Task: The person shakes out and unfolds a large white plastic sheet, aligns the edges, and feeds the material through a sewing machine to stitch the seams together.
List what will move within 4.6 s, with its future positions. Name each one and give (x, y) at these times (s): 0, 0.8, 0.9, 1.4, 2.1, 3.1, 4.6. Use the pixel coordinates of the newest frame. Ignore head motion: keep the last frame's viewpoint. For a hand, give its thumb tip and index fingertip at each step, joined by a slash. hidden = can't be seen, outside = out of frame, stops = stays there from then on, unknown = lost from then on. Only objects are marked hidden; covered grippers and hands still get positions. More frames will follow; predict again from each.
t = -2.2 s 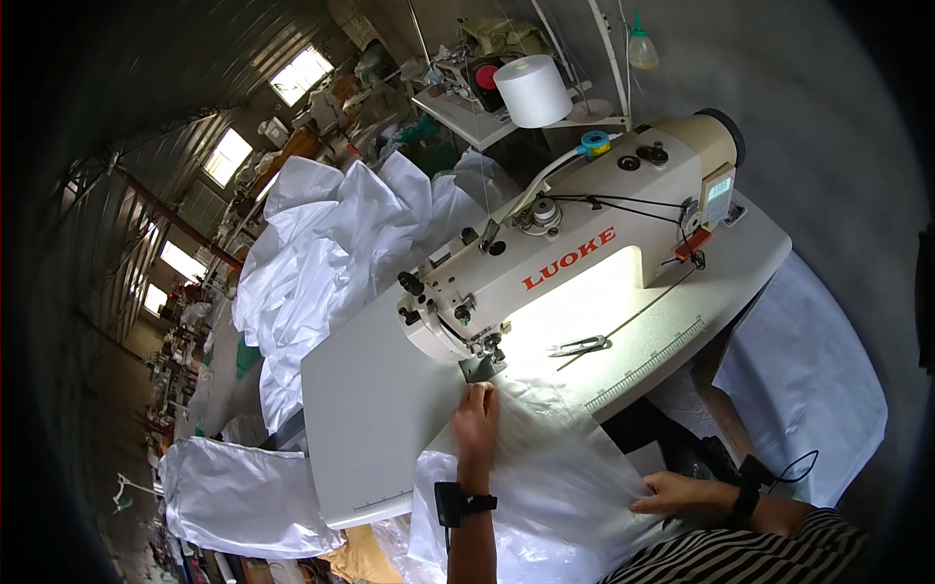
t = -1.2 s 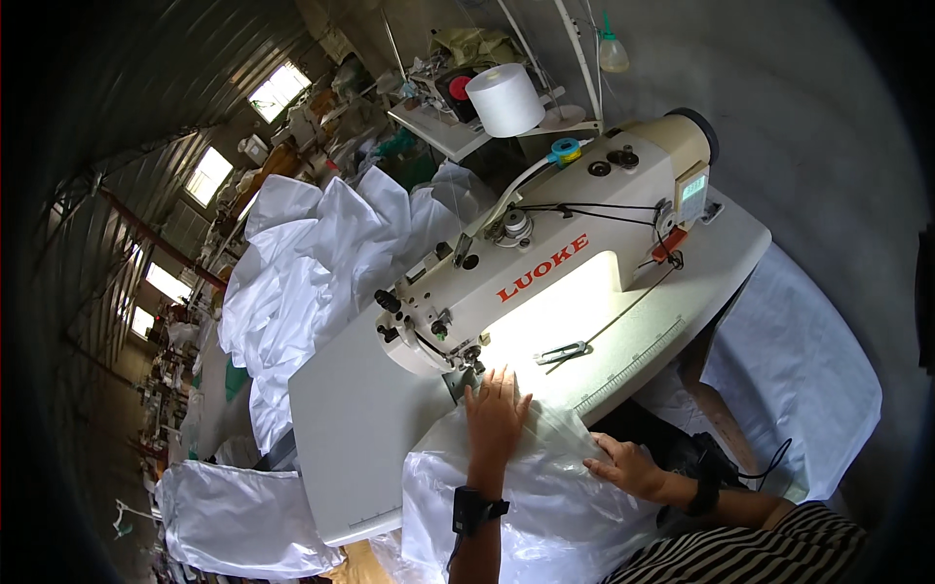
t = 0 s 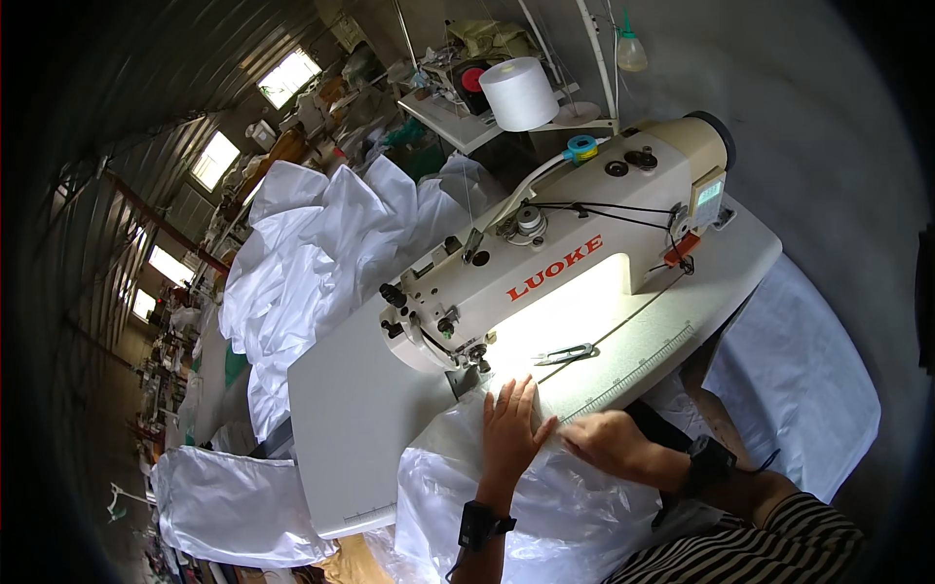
large translucent white plastic sheet: (526, 499) (499, 499) (502, 497) (496, 499) (495, 494) (489, 491) (457, 490)
left hand: (555, 416)/(530, 383) (528, 424)/(510, 388) (522, 421)/(503, 386) (516, 414)/(495, 382) (504, 411)/(486, 384) (435, 471)/(400, 457) (552, 521)/(532, 505)
right hand: (566, 440)/(569, 430) (518, 381)/(511, 374) (513, 381)/(505, 373) (547, 461)/(526, 426) (537, 452)/(518, 424) (571, 474)/(555, 439) (599, 515)/(597, 516)

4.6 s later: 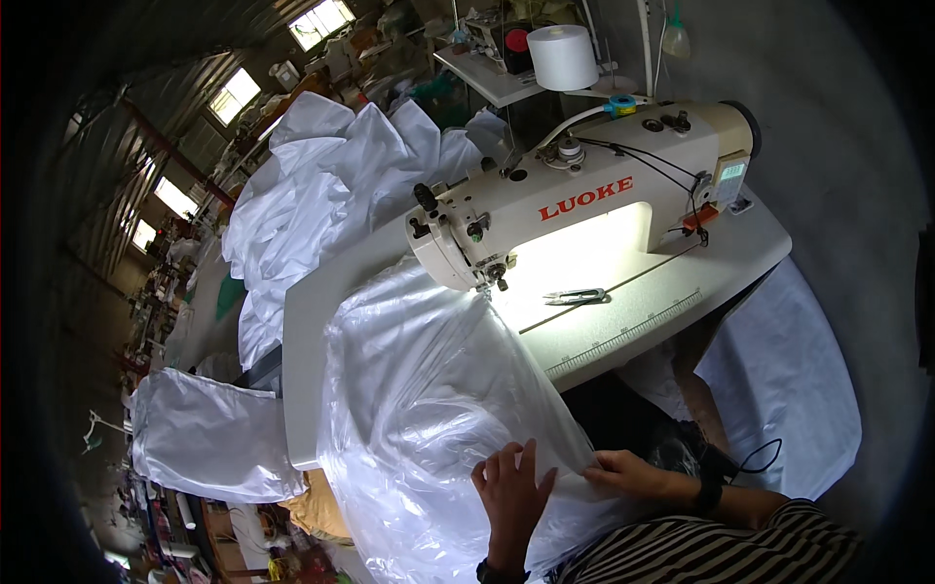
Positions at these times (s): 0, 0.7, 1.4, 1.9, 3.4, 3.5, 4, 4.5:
large translucent white plastic sheet: (446, 426) (459, 419) (420, 363) (429, 385) (446, 404) (449, 399) (433, 393) (436, 370)
left hand: (539, 471)/(522, 450) (454, 440)/(427, 422) (392, 325)/(374, 307) (379, 418)/(364, 395) (491, 544)/(505, 556) (490, 542)/(514, 549) (392, 524)/(412, 518) (363, 481)/(369, 483)
right hand: (586, 473)/(582, 476) (585, 440)/(568, 403) (526, 371)/(519, 333) (555, 433)/(560, 416) (604, 436)/(611, 403) (584, 435)/(589, 401) (564, 456)/(545, 420) (512, 361)/(504, 332)

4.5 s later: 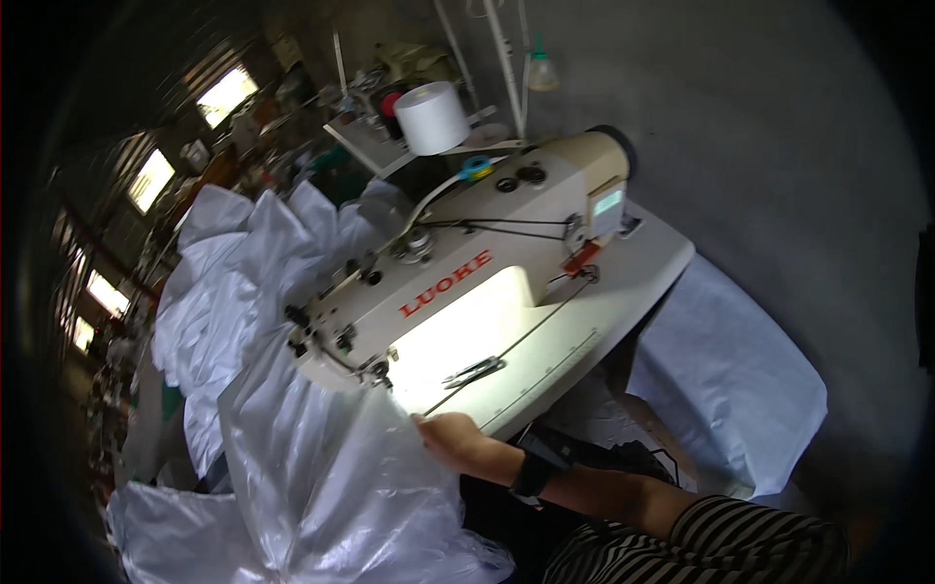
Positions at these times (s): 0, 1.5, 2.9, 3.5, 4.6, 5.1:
large translucent white plastic sheet: (343, 474) (424, 424) (424, 424) (424, 424) (356, 488) (348, 490)
flat white woven sheet: (726, 372) (724, 352) (732, 345) (738, 342) (703, 378) (703, 378)
left hand: (331, 570)/(339, 570) (629, 437)/(625, 436) (650, 452)/(637, 455) (625, 455)/(618, 454) (335, 501)/(318, 486) (516, 514)/(514, 516)
right hand: (430, 438)/(417, 412) (649, 404)/(654, 375) (672, 409)/(680, 415) (670, 412)/(678, 415) (527, 500)/(524, 486) (501, 492)/(499, 471)

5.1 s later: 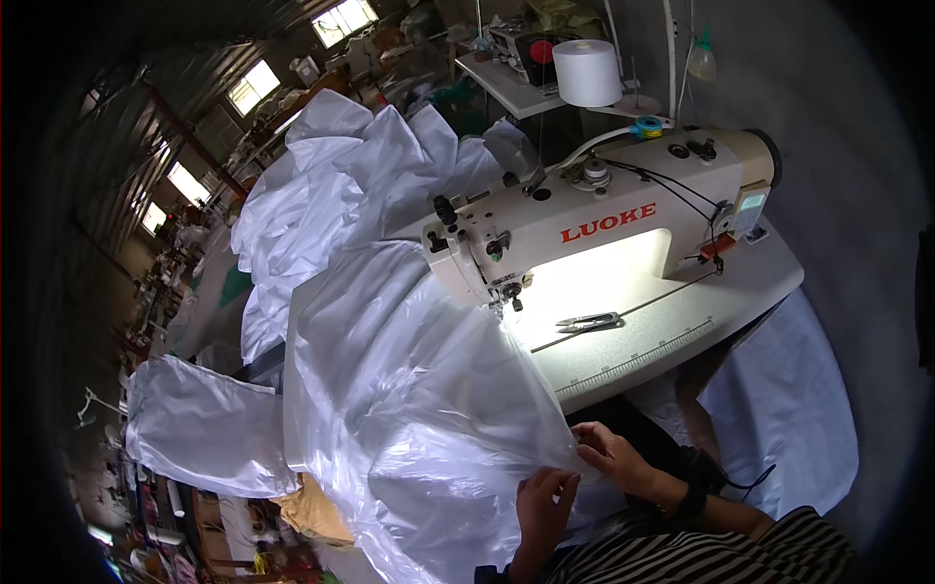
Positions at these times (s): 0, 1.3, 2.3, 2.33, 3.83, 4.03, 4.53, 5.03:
large translucent white plastic sheet: (435, 409) (414, 374) (414, 406) (414, 407) (422, 413) (426, 413) (394, 409) (381, 375)
left hand: (578, 480)/(574, 482) (402, 365)/(394, 344) (363, 563)/(341, 562) (365, 564)/(343, 563) (356, 577)/(342, 568) (342, 576)/(332, 567) (221, 480)/(217, 465) (293, 414)/(293, 417)
right hand: (573, 453)/(574, 432) (539, 401)/(537, 369) (528, 461)/(542, 452) (527, 460)/(541, 453) (585, 426)/(586, 389) (587, 417)/(582, 390) (542, 412)/(528, 388) (521, 354)/(518, 345)

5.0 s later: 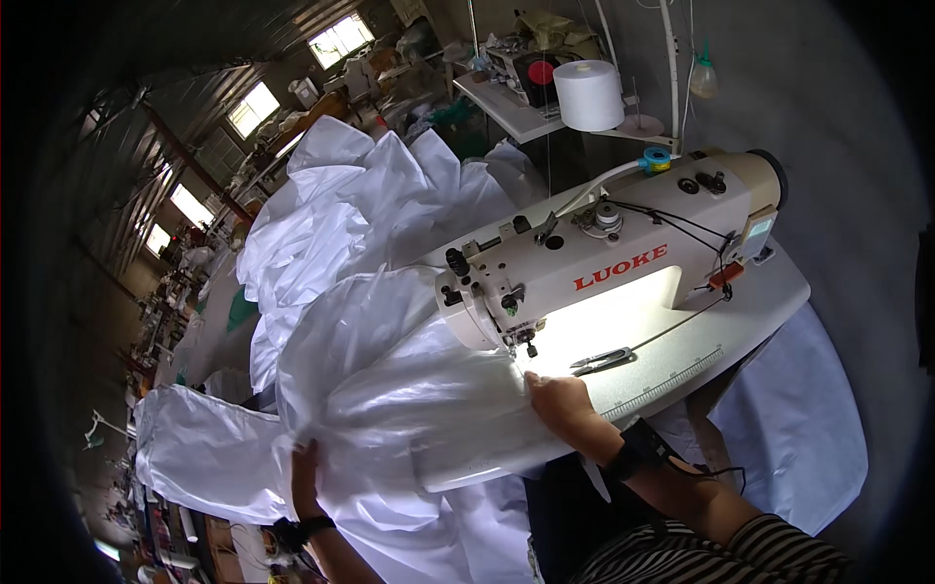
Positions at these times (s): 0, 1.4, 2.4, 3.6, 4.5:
large translucent white plastic sheet: (397, 416) (392, 420) (390, 424) (378, 416) (362, 420)
metal thread snips: (602, 359) (602, 359) (602, 359) (591, 363) (576, 369)
left hand: (308, 449)/(307, 451) (516, 384)/(513, 374) (524, 385)/(523, 376) (498, 363)/(499, 353) (463, 395)/(453, 377)
right hand: (534, 388)/(531, 379) (541, 400)/(539, 384) (540, 388)/(547, 388) (592, 374)/(594, 355) (573, 382)/(577, 364)

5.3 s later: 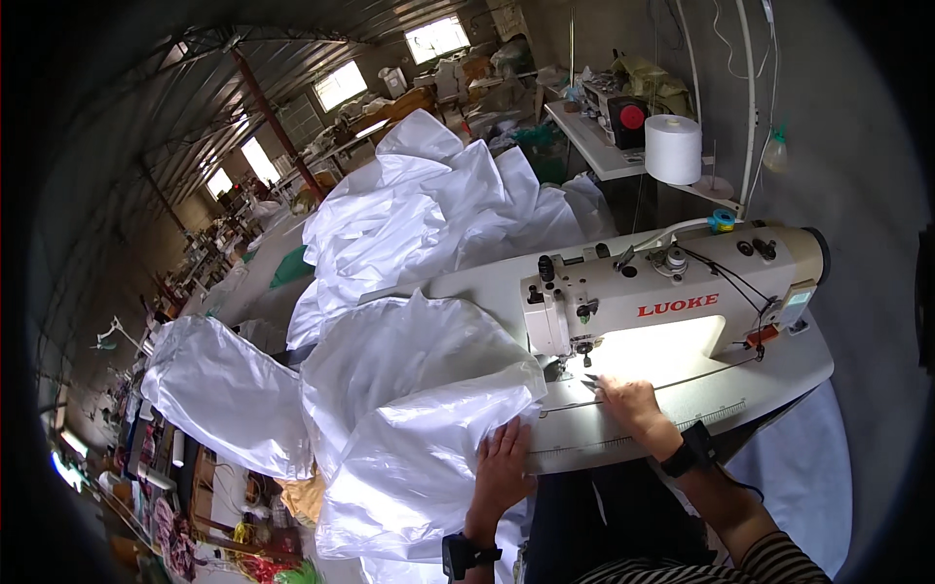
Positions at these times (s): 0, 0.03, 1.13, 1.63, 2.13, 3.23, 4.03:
large translucent white plastic sheet: (416, 426) (416, 426) (414, 416) (399, 442) (347, 468) (349, 461) (456, 427)
metal thread snips: (596, 384) (589, 386) hidden (644, 373) stops
left hand: (530, 470)/(526, 427) (526, 470)/(526, 428) (495, 452)/(510, 431) (483, 476)/(497, 454) (428, 529)/(407, 504) outside/(444, 575) (528, 455)/(517, 421)
right hand: (597, 392)/(602, 385) (593, 394)/(597, 386) (562, 396)/(566, 384) (532, 455)/(520, 430) (384, 87)/(386, 89) (451, 204)/(451, 192) (589, 492)/(599, 486)

